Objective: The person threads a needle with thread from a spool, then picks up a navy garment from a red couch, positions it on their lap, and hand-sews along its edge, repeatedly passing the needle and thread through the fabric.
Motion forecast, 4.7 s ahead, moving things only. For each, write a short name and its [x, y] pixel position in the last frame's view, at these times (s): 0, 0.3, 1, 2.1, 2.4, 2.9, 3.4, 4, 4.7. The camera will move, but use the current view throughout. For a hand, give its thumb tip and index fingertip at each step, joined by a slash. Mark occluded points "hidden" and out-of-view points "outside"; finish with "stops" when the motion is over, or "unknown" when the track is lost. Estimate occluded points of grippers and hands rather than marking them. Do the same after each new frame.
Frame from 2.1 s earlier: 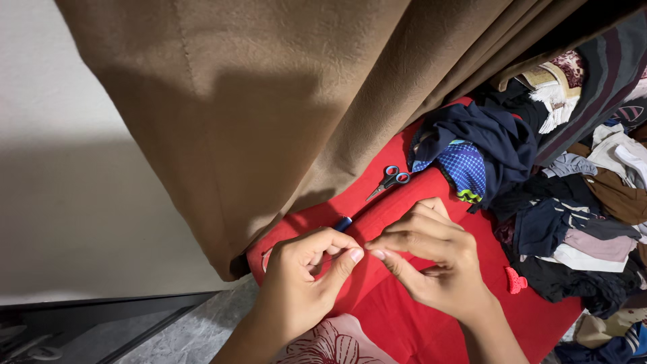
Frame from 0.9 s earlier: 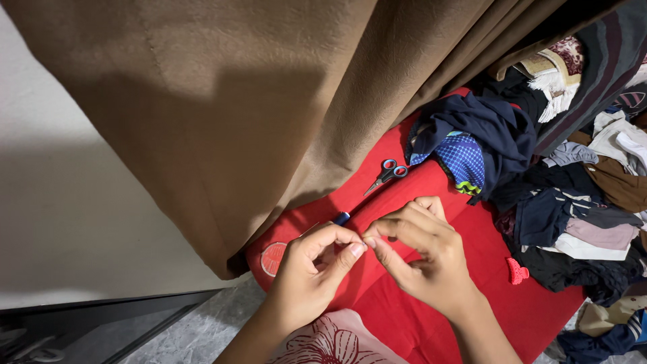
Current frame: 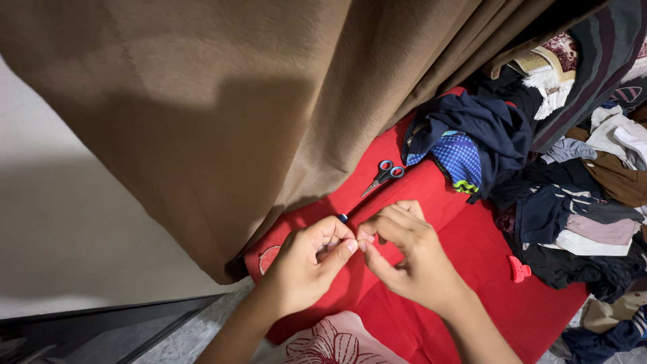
blue thread: [357, 240] [363, 233] [359, 235] [359, 232] [358, 230] [360, 226] [363, 222] [373, 228] [361, 230]
left hand: [354, 244]/[350, 249] [355, 238]/[356, 238] [353, 238]/[351, 237] [347, 229]/[342, 233] [348, 229]/[345, 230] [352, 229]/[352, 231] [341, 220]/[340, 220] [351, 237]/[356, 242] [351, 237]/[356, 238]
right hand: [363, 247]/[367, 238] [368, 241]/[372, 234] [364, 243]/[366, 238] [372, 238]/[377, 229] [359, 243]/[365, 230] [366, 230]/[372, 226] [379, 226]/[384, 225] [390, 221]/[394, 219] [364, 244]/[369, 232]

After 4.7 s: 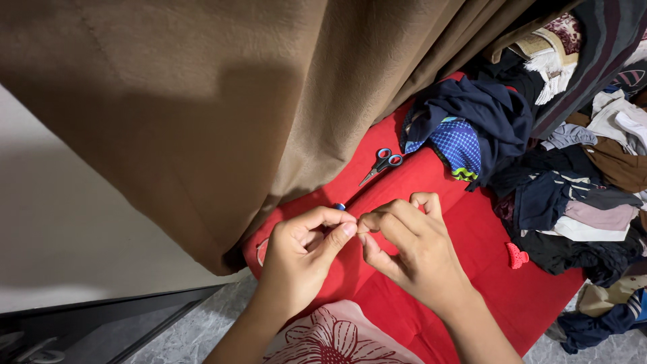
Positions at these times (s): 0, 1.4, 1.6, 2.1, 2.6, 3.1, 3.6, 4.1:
blue thread: [358, 224] [359, 234] [355, 241] [357, 244] [356, 242] [360, 244] [359, 242] [363, 237]
left hand: [348, 231]/[354, 232] [353, 241]/[352, 240] [349, 244]/[348, 249] [349, 243]/[348, 249] [351, 246]/[349, 247] [353, 246]/[351, 251] [355, 247]/[355, 249] [355, 240]/[354, 226]
right hand: [362, 239]/[366, 227] [365, 241]/[366, 229] [363, 248]/[362, 237] [376, 233]/[367, 221] [362, 246]/[363, 237] [376, 228]/[379, 222] [362, 242]/[367, 238] [364, 245]/[370, 239]

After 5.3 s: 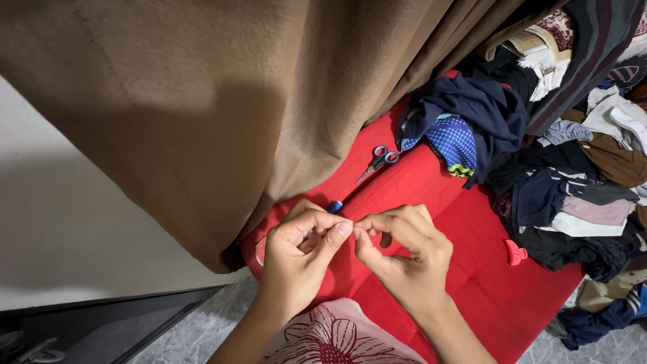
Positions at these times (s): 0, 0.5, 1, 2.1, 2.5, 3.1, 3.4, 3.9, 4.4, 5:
sewing needle: hidden hidden hidden hidden hidden [290, 231] [248, 269] [350, 171] hidden hidden
blue thread: [354, 224] [358, 220] [357, 225] [356, 226] [355, 227] [306, 228] [306, 245] [323, 219] [317, 242] [384, 200]
left hand: [346, 228]/[350, 230] [340, 222]/[342, 221] [343, 225]/[344, 225] [340, 228]/[339, 235] [341, 230]/[339, 239] [286, 233]/[295, 232] [228, 267]/[240, 268] [303, 218]/[304, 221] [302, 210]/[305, 212] [318, 219]/[316, 219]
right hand: [358, 230]/[365, 224] [372, 220]/[376, 218] [357, 239]/[368, 208] [366, 231]/[371, 223] [371, 223]/[379, 223] [329, 193]/[320, 200] [341, 193]/[339, 197] [351, 182]/[334, 184] [433, 184]/[415, 182] [433, 167]/[455, 165]

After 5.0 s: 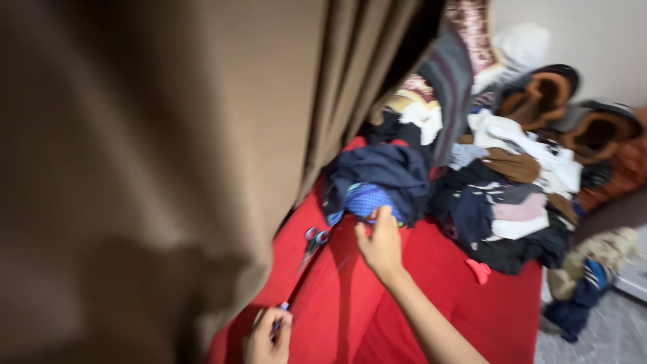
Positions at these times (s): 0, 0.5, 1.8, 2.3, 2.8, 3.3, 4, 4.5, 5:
sewing needle: hidden hidden hidden hidden [298, 279] [329, 298] hidden hidden hidden
blue thread: [336, 270] [314, 310] hidden hidden hidden hidden hidden hidden hidden
navy garment with blue patterned panel: [377, 184] [377, 194] [369, 202] [274, 300] [254, 343] [268, 346] [240, 362] [237, 344] [227, 350]
left hand: [286, 317]/[284, 318] [287, 341]/[285, 342] [342, 224]/[337, 199] [221, 303]/[226, 285] outside outside/[242, 358] [180, 262]/[180, 264] [165, 287]/[173, 290] [148, 300]/[162, 311]
right hand: [360, 224]/[375, 215] [361, 198]/[380, 188] [381, 214]/[392, 214] [308, 262]/[320, 248] [282, 324]/[299, 306] [318, 340]/[330, 326] [362, 294]/[379, 263] outside/[280, 329] outside/[266, 336]

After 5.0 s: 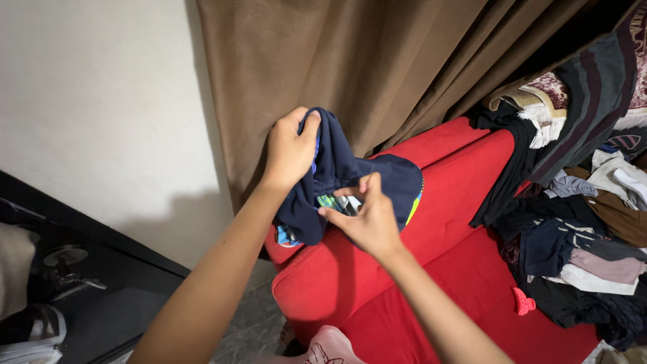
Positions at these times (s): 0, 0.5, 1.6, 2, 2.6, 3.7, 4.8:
sewing needle: hidden hidden [382, 181] hidden hidden hidden [468, 120]
navy garment with blue patterned panel: [344, 177] [331, 188] [335, 210] [337, 215] [345, 214] [375, 180] [336, 224]
left hand: [317, 109]/[314, 127] [297, 123]/[300, 132] [329, 198]/[334, 204] [330, 182]/[347, 173] [367, 204]/[360, 161] [302, 186]/[310, 173] [293, 211]/[287, 205]
right hand: [330, 205]/[366, 192] [384, 166]/[396, 165] [365, 197]/[368, 196] [396, 148]/[408, 137] [387, 149]/[370, 156] [456, 53]/[483, 54] [447, 145]/[462, 136]

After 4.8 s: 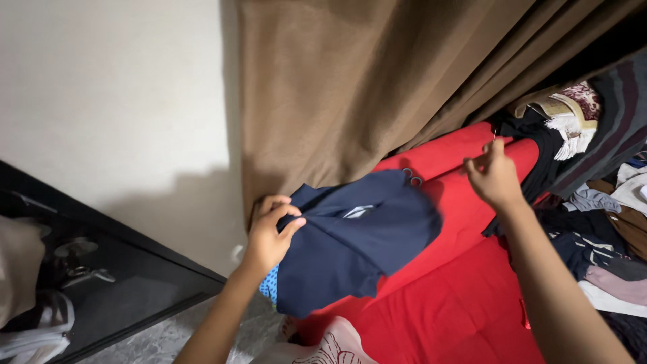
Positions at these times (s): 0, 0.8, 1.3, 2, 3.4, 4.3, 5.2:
sewing needle: [494, 134] [446, 182] [437, 193] [430, 188] hidden hidden hidden
navy garment with blue patterned panel: [349, 235] [344, 235] [331, 243] [331, 247] [320, 244] [338, 235] [330, 246]
left hand: [305, 217]/[299, 210] [303, 276]/[308, 273] [377, 225]/[375, 229] [333, 208]/[317, 197] [278, 215]/[274, 224] [438, 271]/[431, 272] [263, 192]/[266, 203]
right hand: [468, 159]/[486, 150] [416, 206]/[440, 192] [405, 213]/[427, 201] [431, 194]/[423, 203] [391, 180]/[388, 182] [352, 244]/[338, 243] [391, 209]/[378, 210]

